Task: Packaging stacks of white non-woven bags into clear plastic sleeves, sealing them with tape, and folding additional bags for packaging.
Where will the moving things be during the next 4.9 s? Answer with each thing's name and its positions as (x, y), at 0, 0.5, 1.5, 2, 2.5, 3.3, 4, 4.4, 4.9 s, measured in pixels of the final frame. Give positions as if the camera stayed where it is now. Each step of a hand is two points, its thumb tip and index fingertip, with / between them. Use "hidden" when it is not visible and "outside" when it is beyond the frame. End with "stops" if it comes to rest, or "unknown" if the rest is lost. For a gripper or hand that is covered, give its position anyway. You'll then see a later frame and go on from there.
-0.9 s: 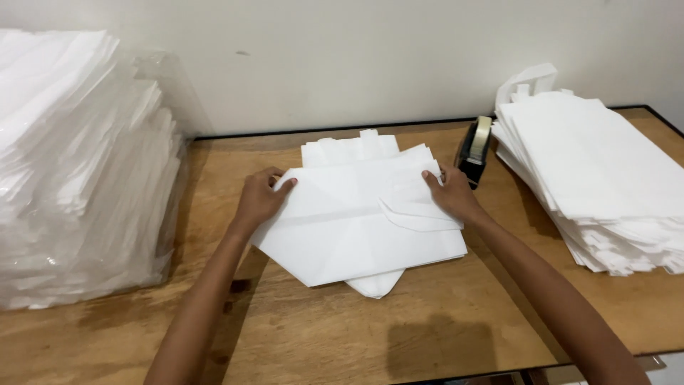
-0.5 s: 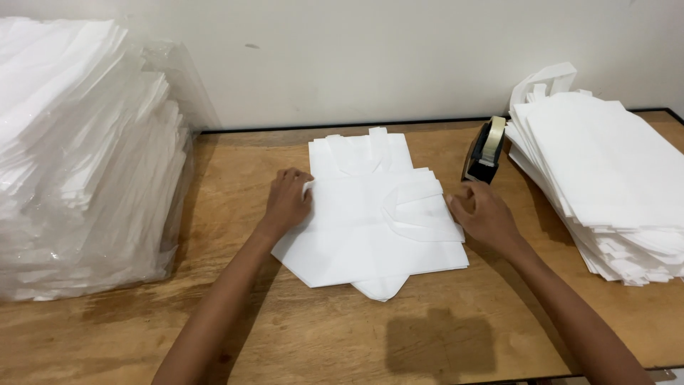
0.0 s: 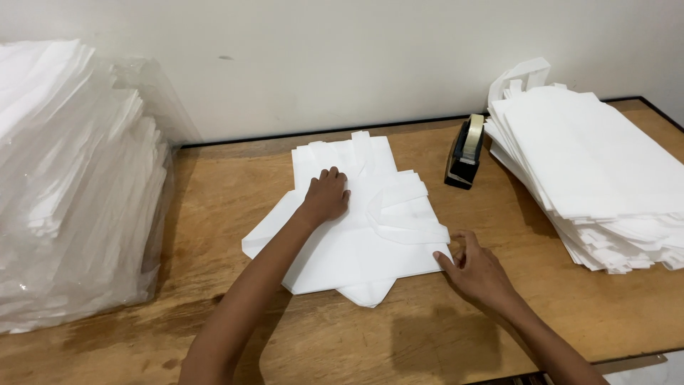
white non-woven bag: (358, 233) (350, 228) (351, 215) (351, 215) (364, 215) stops
white non-woven bag: (590, 152) (590, 152) (590, 152) (590, 152) (590, 152) (590, 152) (543, 184) (482, 188) (365, 218)
left hand: (347, 193)/(344, 184) (324, 182)/(323, 178) (306, 216)/(289, 194) (304, 208)/(299, 187) (418, 164)/(427, 159) (536, 207)/(565, 190) (506, 180)/(520, 166) (374, 171)/(363, 173) (282, 198)/(276, 187)
right hand: (437, 255)/(455, 239) (453, 202)/(462, 184) (397, 208)/(405, 192) (402, 205)/(413, 189) (499, 199)/(494, 192) (601, 247)/(613, 210) (628, 214)/(623, 201) (636, 163)/(634, 156) (440, 162)/(443, 167)

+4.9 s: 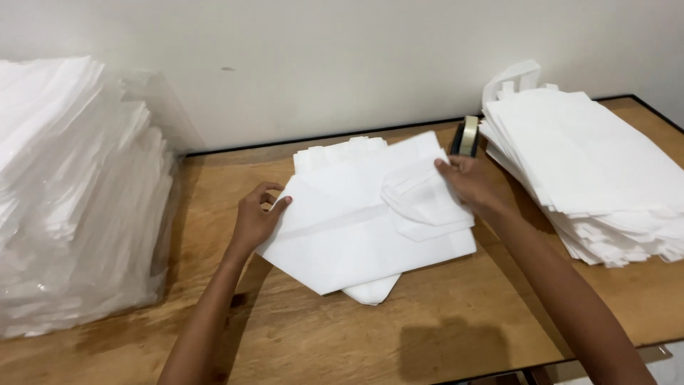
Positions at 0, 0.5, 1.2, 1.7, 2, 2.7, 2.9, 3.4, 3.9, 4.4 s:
white non-woven bag: (369, 219) (359, 233) (356, 235) (358, 218) (357, 220) (356, 216) (358, 215) (359, 208) stops
left hand: (288, 200)/(282, 189) (282, 207)/(280, 201) (355, 189)/(351, 181) (309, 181)/(302, 171) (307, 196)/(299, 195) (314, 223)/(300, 211) (317, 220)/(300, 202) (417, 186)/(416, 171) (527, 201)/(556, 173) (536, 207)/(554, 200)
right hand: (439, 161)/(443, 166) (426, 193)/(441, 186) (437, 270)/(429, 255) (429, 173)/(425, 158) (400, 150)/(400, 140) (404, 213)/(405, 199) (409, 212)/(409, 197) (505, 200)/(497, 185) (589, 225)/(592, 198) (589, 239)/(584, 218)

